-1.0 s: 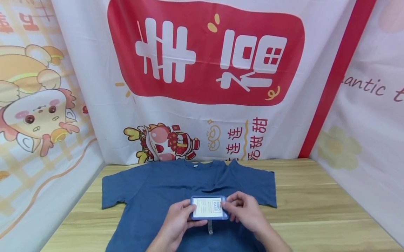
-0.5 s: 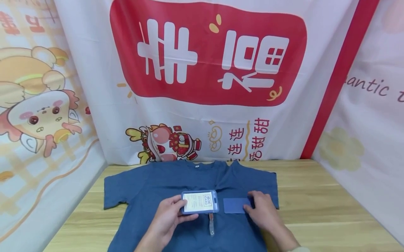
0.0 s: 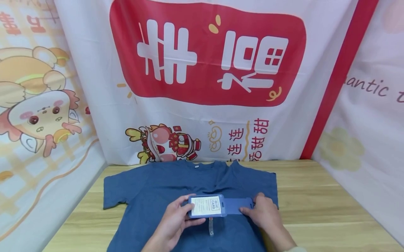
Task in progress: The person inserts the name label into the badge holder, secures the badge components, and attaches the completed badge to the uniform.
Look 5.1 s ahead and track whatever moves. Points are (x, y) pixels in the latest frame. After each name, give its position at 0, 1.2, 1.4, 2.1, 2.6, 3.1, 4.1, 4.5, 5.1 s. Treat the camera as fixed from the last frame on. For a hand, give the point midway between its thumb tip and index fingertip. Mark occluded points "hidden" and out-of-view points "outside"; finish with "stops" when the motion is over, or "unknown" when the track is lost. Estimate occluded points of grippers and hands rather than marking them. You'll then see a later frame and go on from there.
white name card: (206, 206) (202, 202) (202, 202) (202, 201) (203, 201) (203, 201) (196, 204) stops
blue badge back cover: (239, 206) (230, 196) (230, 196) (231, 196) (231, 196) (230, 196) (215, 201) stops
right hand: (245, 206) (235, 195) (235, 195) (236, 194) (236, 195) (235, 194) (219, 198) (224, 193) (225, 197)

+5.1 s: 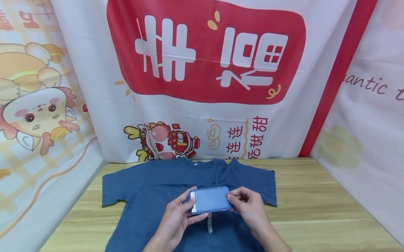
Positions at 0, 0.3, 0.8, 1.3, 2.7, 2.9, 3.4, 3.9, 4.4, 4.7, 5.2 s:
blue badge holder frame: (209, 200) (209, 201) (210, 202) (209, 203) (197, 201) (198, 202) (197, 204) (201, 211) (203, 215) (202, 218) (202, 220)
blue badge back cover: (213, 200) (212, 200) (211, 202) (209, 203) (197, 201) (198, 202) (197, 204) (201, 211) (203, 215) (202, 218) (202, 220)
metal badge clip with clear strap: (210, 223) (210, 223) (210, 223) (210, 223) (210, 221) (210, 220) (217, 198) (224, 190) (222, 191) (218, 192) (215, 194)
left hand: (192, 192) (191, 193) (192, 194) (191, 194) (181, 194) (183, 195) (185, 196) (191, 208) (194, 213) (199, 207) (203, 204)
right hand: (224, 195) (224, 196) (222, 197) (219, 199) (206, 221) (207, 222) (215, 202) (218, 192) (216, 193) (213, 196) (209, 198)

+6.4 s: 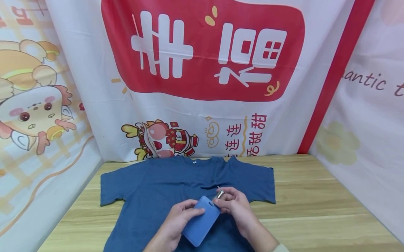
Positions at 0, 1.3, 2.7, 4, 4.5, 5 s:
blue badge holder frame: (201, 220) (201, 222) (203, 214) (207, 219) (208, 223) (203, 232)
white name card: hidden hidden hidden (207, 221) (208, 224) (203, 233)
metal badge clip with clear strap: (219, 195) (218, 194) (223, 191) (205, 192) (204, 194) (198, 201)
left hand: (202, 204) (201, 204) (199, 204) (201, 209) (197, 202) (190, 195)
right hand: (212, 194) (213, 195) (215, 192) (210, 192) (207, 199) (202, 207)

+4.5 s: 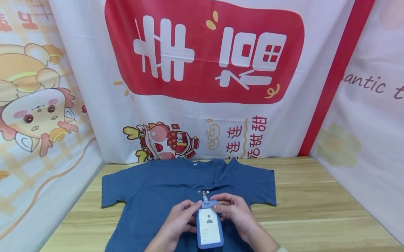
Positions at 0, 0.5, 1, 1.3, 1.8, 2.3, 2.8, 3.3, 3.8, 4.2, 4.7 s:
blue badge holder frame: (209, 225) (203, 234) (201, 236) (201, 236) (202, 237) (205, 238) (206, 239) (204, 239) (202, 241) stops
white name card: (209, 226) (204, 235) (201, 237) (201, 237) (202, 238) (205, 240) (206, 241) (204, 242) (202, 243) stops
metal badge clip with clear strap: (205, 196) (199, 203) (196, 205) (196, 204) (196, 204) (203, 207) (204, 205) (204, 205) (204, 207) (203, 210) (202, 212)
left hand: (198, 203) (191, 197) (190, 196) (190, 195) (190, 195) (197, 198) (205, 205) (202, 200) (203, 203) (202, 206) (202, 206)
right hand: (208, 201) (202, 209) (201, 213) (202, 213) (201, 213) (205, 199) (207, 199) (207, 200) (206, 202) (205, 204) (207, 201)

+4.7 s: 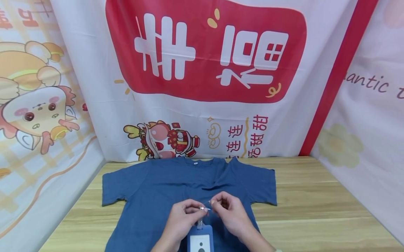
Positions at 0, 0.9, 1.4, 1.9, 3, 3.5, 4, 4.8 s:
blue badge holder frame: (200, 241) (197, 239) (197, 241) (198, 241) (209, 214) (211, 214) (214, 212) (216, 212)
white name card: (200, 244) (197, 241) (197, 243) (198, 243) (209, 215) (210, 214) (214, 213) (216, 213)
metal badge clip with clear strap: (203, 211) (197, 211) (196, 213) (197, 211) (212, 187) (211, 187) (213, 186) (214, 185)
left hand: (203, 205) (196, 204) (196, 206) (197, 203) (208, 181) (207, 181) (207, 179) (208, 178)
right hand: (208, 200) (214, 184) (215, 187) (216, 186) (216, 184) stops

